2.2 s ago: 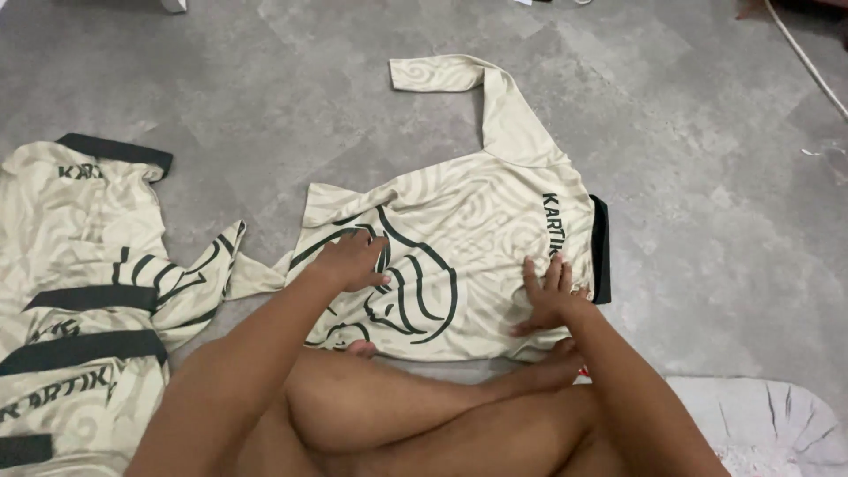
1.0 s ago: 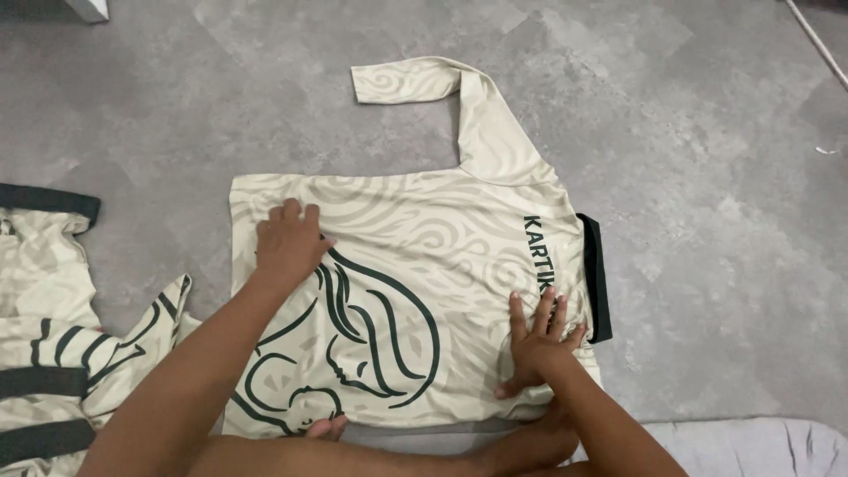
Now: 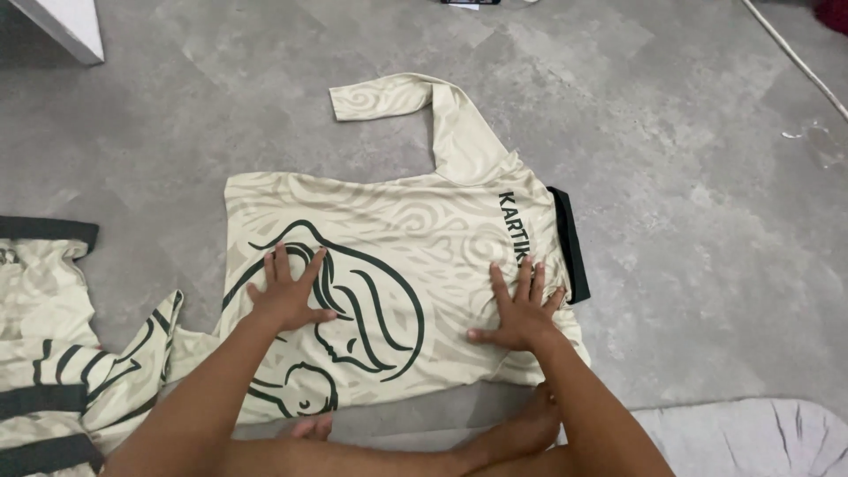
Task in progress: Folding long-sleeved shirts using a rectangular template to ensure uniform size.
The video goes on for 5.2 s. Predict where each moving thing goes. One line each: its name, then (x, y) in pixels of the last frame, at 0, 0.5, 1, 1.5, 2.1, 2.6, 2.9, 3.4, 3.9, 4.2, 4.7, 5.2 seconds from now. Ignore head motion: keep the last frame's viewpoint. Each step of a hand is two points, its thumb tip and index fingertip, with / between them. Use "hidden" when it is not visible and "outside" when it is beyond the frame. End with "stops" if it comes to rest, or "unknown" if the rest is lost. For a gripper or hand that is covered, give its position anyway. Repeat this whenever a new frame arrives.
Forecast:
cream long-sleeved shirt with dark collar: (400, 281) (406, 274) (412, 274) (410, 276) (412, 256) (407, 265) (407, 263) (403, 260) (405, 260) (408, 255) (406, 256) (405, 262)
left hand: (334, 314)/(320, 250) (340, 302)/(320, 240) (312, 396)/(319, 372) (319, 372)/(325, 371) (269, 334)/(271, 330) (242, 349)/(250, 340) (237, 329)/(245, 319) (235, 327)/(229, 307) (217, 322)/(216, 310) (219, 317)/(216, 304) (221, 335)/(219, 323) (219, 317)/(219, 314)
right hand: (467, 336)/(497, 266) (487, 295)/(509, 255) (529, 318)/(532, 298) (565, 357)/(599, 309) (597, 301)/(596, 296) (575, 307)/(598, 273) (591, 284)/(589, 287) (626, 272)/(613, 273) (568, 324)/(593, 276) (617, 290)/(622, 273) (658, 274)/(661, 272) (648, 276)/(600, 272)

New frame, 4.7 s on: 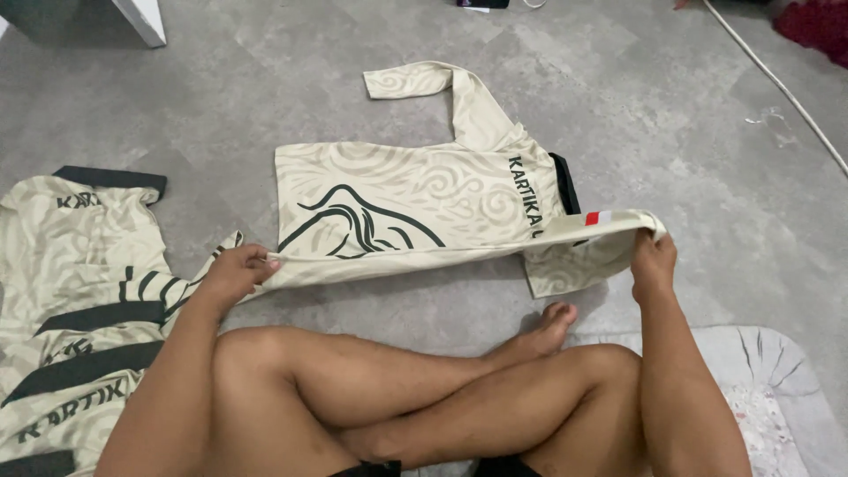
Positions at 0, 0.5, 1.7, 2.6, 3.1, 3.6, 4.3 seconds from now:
cream long-sleeved shirt with dark collar: (435, 207) (435, 207) (419, 223) (430, 234) stops
left hand: (275, 268)/(271, 261) (272, 254)/(270, 254) (265, 291)/(253, 258) (288, 274)/(284, 271) (278, 261)/(277, 256) (274, 257)/(265, 238) (281, 300)/(275, 282)
right hand: (645, 226)/(647, 227) (636, 217)/(597, 218) (563, 273)/(563, 249) (553, 246)/(576, 241) (563, 253)/(571, 250) (567, 232)/(578, 231) (575, 285)/(581, 280)

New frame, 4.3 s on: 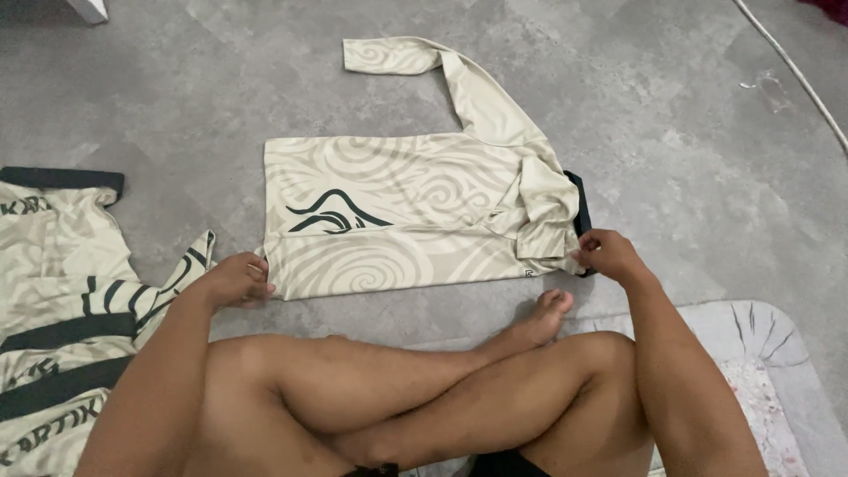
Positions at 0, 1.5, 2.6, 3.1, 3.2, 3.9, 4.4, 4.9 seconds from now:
left hand: (274, 291)/(266, 273) (266, 295)/(255, 302) (274, 258)/(277, 245) (280, 249)/(266, 244) (299, 261)/(287, 265) (315, 284)/(307, 284) (341, 283)/(337, 278) (478, 253)/(455, 256)
right hand: (575, 256)/(580, 251) (589, 277)/(599, 273) (557, 248)/(575, 247) (571, 247)/(588, 247) (564, 262)/(574, 258) (576, 268)/(578, 267) (574, 249)/(576, 246) (500, 278)/(492, 274)

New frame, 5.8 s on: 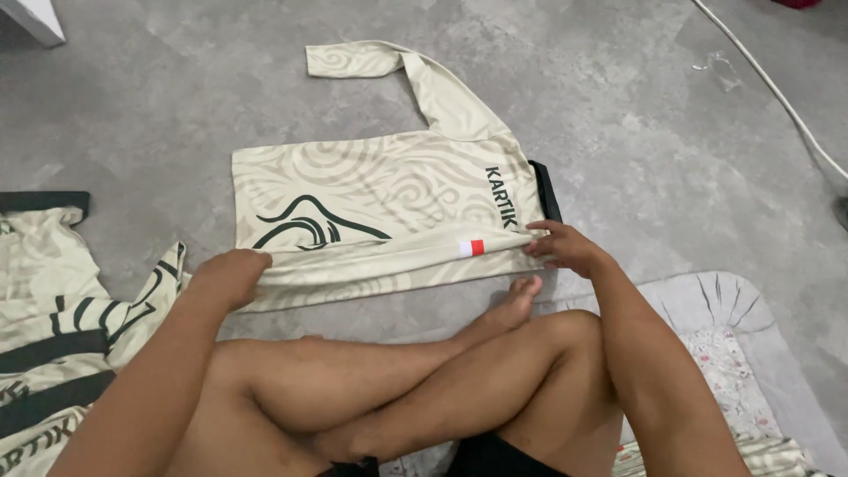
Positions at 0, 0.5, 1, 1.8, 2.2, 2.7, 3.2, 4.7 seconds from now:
cream long-sleeved shirt with dark collar: (395, 215) (392, 214) (390, 214) (405, 221) stops
left hand: (245, 283)/(266, 267) (238, 291)/(243, 281) (245, 288)/(236, 267) (281, 276)/(276, 268) (282, 270)/(280, 267) (283, 271)/(286, 269) (276, 280)/(268, 265) (267, 314)/(238, 279)
right hand: (534, 245)/(530, 229) (532, 245)/(533, 253) (532, 243)/(531, 247) (551, 234)/(552, 236) (559, 237)/(559, 231) (566, 250)/(565, 244) (565, 246)/(583, 237) (564, 254)/(586, 243)

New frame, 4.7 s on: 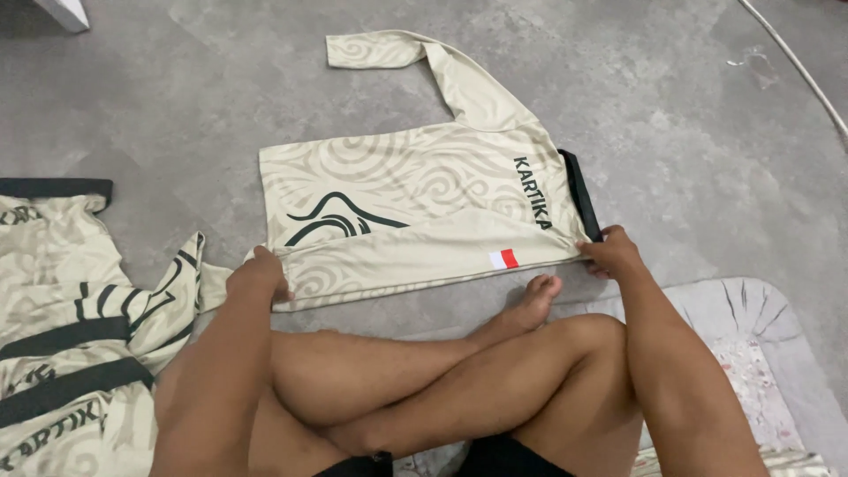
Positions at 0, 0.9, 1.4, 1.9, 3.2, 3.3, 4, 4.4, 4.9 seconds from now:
cream long-sleeved shirt with dark collar: (427, 213) (426, 222) (426, 215) (416, 218) (431, 247) (429, 247) (422, 248) (432, 255) (434, 252)
left hand: (286, 298)/(258, 263) (250, 251)/(274, 294) (296, 233)/(274, 200) (262, 146)/(260, 138) (261, 242)/(261, 242) (268, 244)/(264, 239) (283, 249)/(278, 225) (288, 250)/(286, 225) (291, 250)/(281, 230)
right hand: (583, 247)/(605, 237) (601, 227)/(619, 232) (563, 194)/(579, 178) (533, 124)/(541, 117) (562, 190)/(561, 186) (553, 184)/(556, 176) (456, 171)/(451, 164) (458, 224)/(462, 190) (480, 242)/(466, 231)

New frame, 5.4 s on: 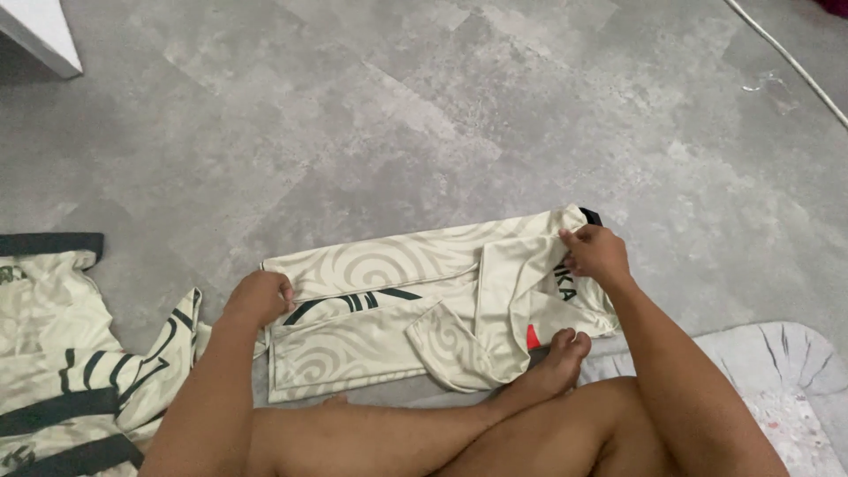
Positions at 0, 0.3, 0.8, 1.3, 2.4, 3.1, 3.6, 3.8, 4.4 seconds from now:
left hand: (289, 308)/(284, 305) (281, 312)/(282, 304) (286, 299)/(258, 282) (280, 283)/(257, 265) (272, 280)/(271, 266) (274, 287)/(273, 267) (269, 297)/(250, 274) (276, 299)/(252, 276) (277, 290)/(251, 257)
right hand: (559, 235)/(570, 241) (580, 255)/(577, 237) (578, 238)/(573, 231) (580, 225)/(584, 231) (586, 233)/(579, 212) (573, 230)/(574, 208) (556, 231)/(558, 221) (510, 259)/(506, 228) (530, 260)/(526, 253)

